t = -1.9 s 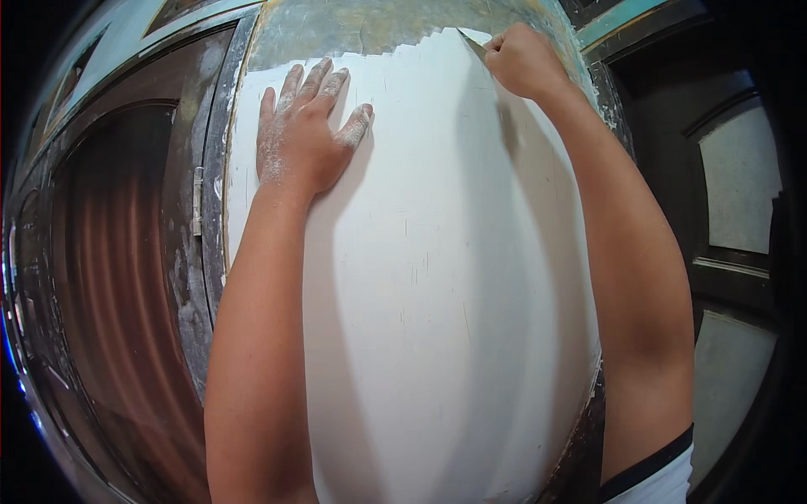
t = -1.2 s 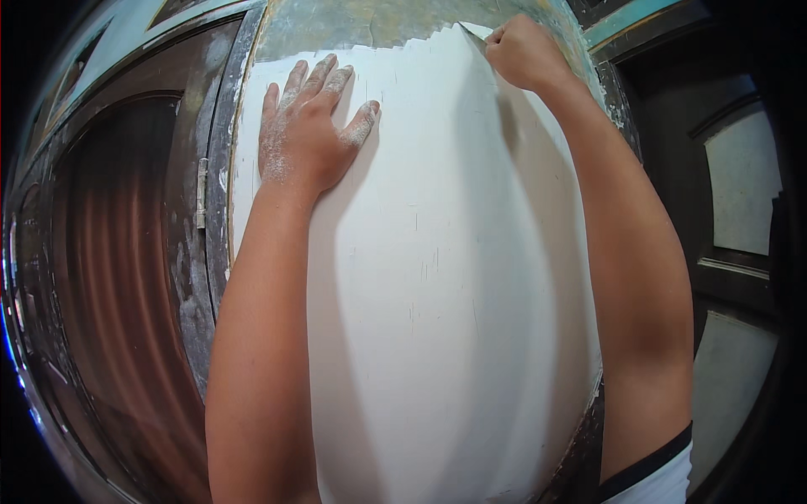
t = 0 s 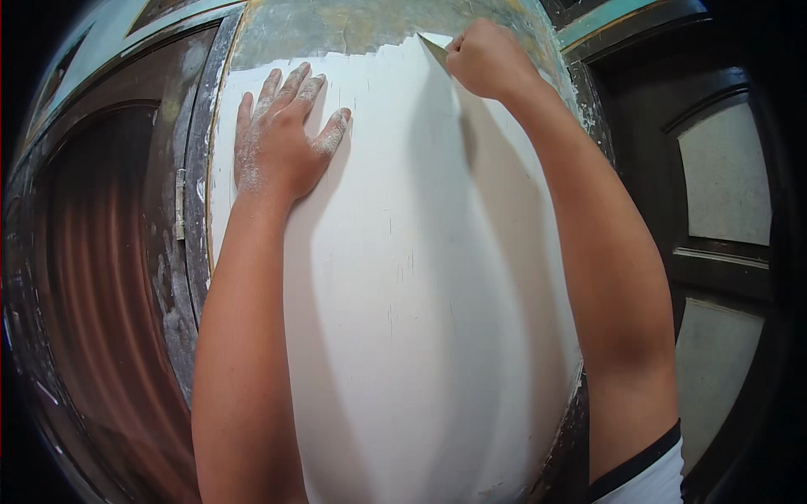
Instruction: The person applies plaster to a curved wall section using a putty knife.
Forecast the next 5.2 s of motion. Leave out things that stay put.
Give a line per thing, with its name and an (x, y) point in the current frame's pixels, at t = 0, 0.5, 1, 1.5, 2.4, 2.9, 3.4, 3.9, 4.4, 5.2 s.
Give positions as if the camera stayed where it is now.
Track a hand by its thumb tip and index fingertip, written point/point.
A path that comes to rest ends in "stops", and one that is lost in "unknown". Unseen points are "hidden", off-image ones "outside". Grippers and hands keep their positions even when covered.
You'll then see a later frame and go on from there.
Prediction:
metal putty knife: (441, 50) (434, 55) (434, 54) (430, 53) (447, 58) (445, 50) (458, 52) (475, 65) (467, 59) (470, 59)
left hand: (338, 116)/(316, 77) (333, 115)/(313, 79) (335, 115)/(315, 77) (331, 120)/(311, 83) (318, 126)/(299, 88) (315, 125)/(298, 88) (313, 125)/(297, 87) stops
right hand: (470, 60)/(476, 67) (464, 62)/(469, 70) (455, 57)/(455, 62) (453, 67)/(451, 63) (465, 61)/(468, 59) (464, 58)/(468, 57) (477, 58)/(483, 59) (501, 72)/(498, 82) (489, 65)/(491, 65) (496, 66)/(500, 77)

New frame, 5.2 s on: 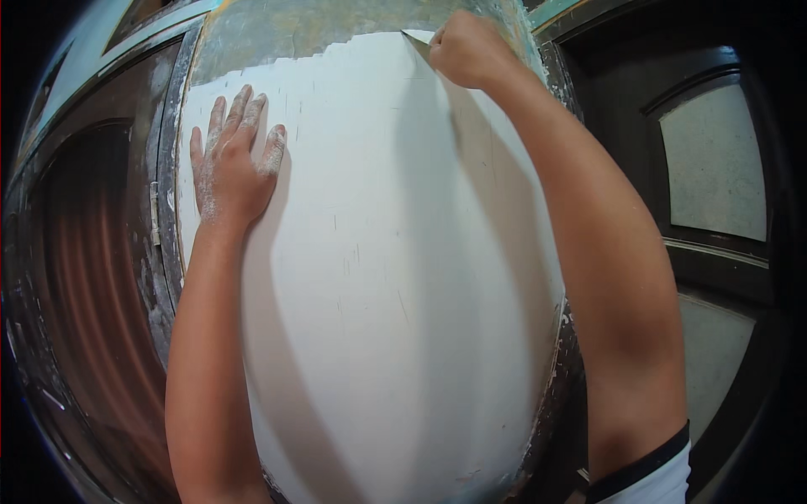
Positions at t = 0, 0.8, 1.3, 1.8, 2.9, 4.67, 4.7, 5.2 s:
metal putty knife: (425, 47) (424, 52) (419, 51) (416, 52) (404, 51) (388, 48) (387, 47) (380, 54)
right hand: (453, 52)/(457, 63) (447, 50)/(448, 59) (445, 52)/(449, 59) (436, 52)/(440, 58) (427, 53)/(429, 59) (408, 51)/(413, 62) (407, 51)/(412, 61) (399, 56)/(407, 65)

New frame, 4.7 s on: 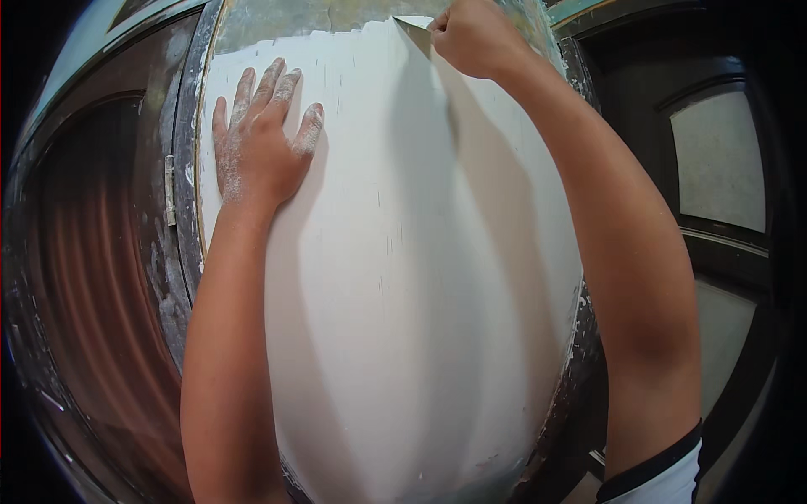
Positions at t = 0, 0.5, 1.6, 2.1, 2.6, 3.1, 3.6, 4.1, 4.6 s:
metal putty knife: (424, 30) (418, 35) (480, 39) (476, 40) (468, 36) (469, 35) (457, 34) (481, 39) (481, 41)
right hand: (445, 36)/(448, 46) (438, 39)/(443, 49) (505, 42)/(501, 47) (504, 44)/(499, 46) (496, 40)/(495, 39) (492, 40)/(493, 36) (483, 34)/(482, 33) (505, 42)/(501, 46) (503, 43)/(501, 48)

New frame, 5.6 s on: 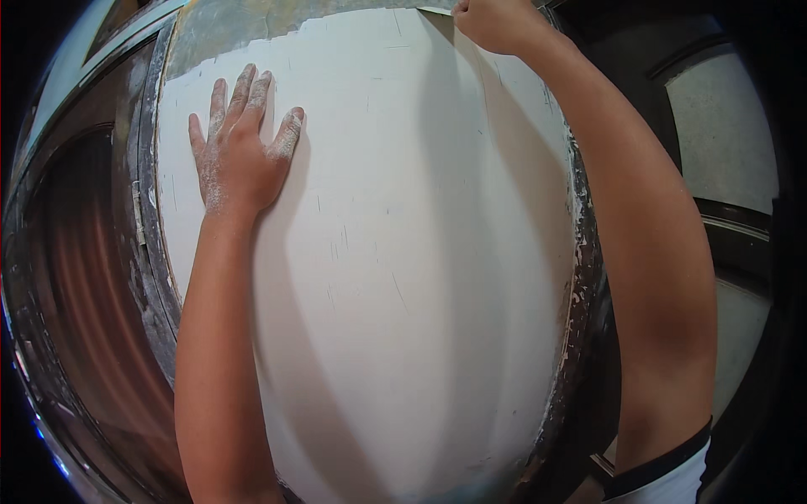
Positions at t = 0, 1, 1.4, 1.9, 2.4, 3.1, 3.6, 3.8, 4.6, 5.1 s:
metal putty knife: (445, 16) (445, 20) (453, 18) (453, 18) (469, 22) (496, 30) (512, 31) (512, 34) (522, 57) (527, 97)
right hand: (468, 13)/(469, 20) (470, 19)/(470, 18) (477, 18)/(476, 20) (481, 20)/(480, 22) (491, 20)/(492, 27) (517, 31)/(516, 33) (533, 32)/(534, 38) (530, 39)/(524, 39) (537, 69)/(527, 68) (539, 114)/(530, 101)

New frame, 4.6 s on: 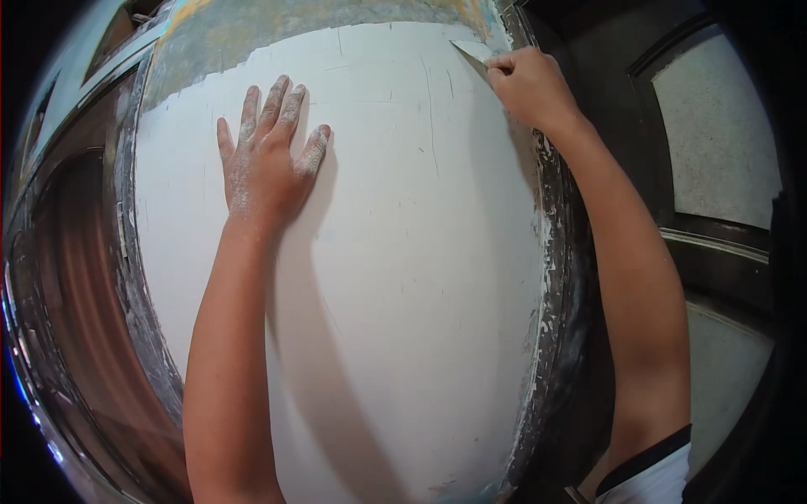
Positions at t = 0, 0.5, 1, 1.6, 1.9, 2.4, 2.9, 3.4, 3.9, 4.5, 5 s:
metal putty knife: (483, 60) (485, 104) (485, 121) (489, 93) (495, 148) (505, 225) (501, 287) (500, 314) (496, 342) (498, 270) (500, 291)
left hand: (316, 131)/(294, 88) (313, 169)/(295, 120) (304, 207)/(291, 154) (312, 211)/(298, 159) (304, 208)/(289, 157) (306, 230)/(293, 181) (299, 222)/(293, 178) (301, 227)/(292, 181) (298, 254)/(293, 209) stops
right hand: (498, 72)/(490, 72) (497, 122)/(490, 108) (496, 144)/(493, 126) (499, 112)/(495, 100) (506, 163)/(501, 146) (513, 255)/(513, 230) (502, 323)/(505, 298) (498, 351)/(499, 327) (493, 381)/(494, 354) (501, 315)/(499, 289) (504, 334)/(500, 309)

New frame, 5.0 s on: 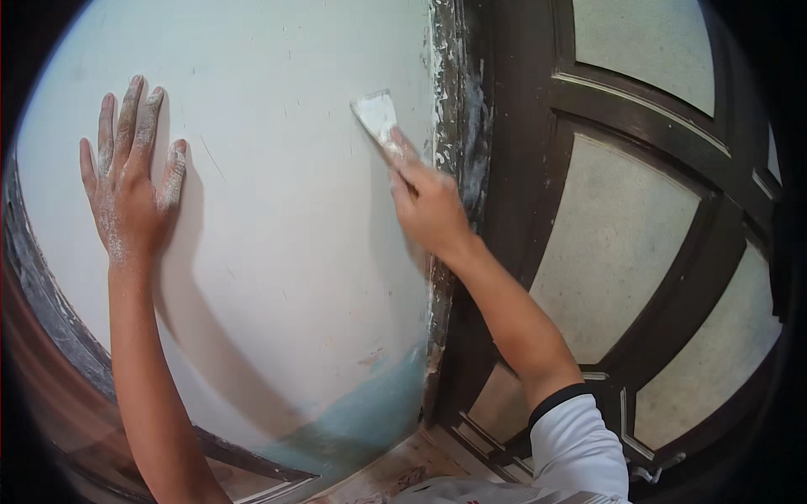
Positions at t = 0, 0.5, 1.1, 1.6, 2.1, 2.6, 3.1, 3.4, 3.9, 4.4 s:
metal putty knife: (386, 132) (395, 123) (398, 148) (385, 172) (394, 156) (390, 165) (381, 156) (354, 141) (311, 71) (294, 34)
left hand: (168, 140)/(159, 89) (165, 149)/(153, 96) (186, 109)/(193, 55) (189, 103)/(191, 52) (203, 107)/(200, 48) (293, 137)/(310, 84) (293, 140)/(308, 82) (209, 179)/(215, 103) (192, 179)/(194, 99) (159, 174)/(155, 101)
right hand: (397, 176)/(388, 152) (403, 166)/(397, 140) (403, 191)/(401, 164) (395, 215)/(393, 195) (397, 202)/(398, 180) (392, 209)/(395, 187) (381, 206)/(382, 181) (364, 191)/(358, 164) (324, 127)/(324, 97) (308, 80)/(306, 52)

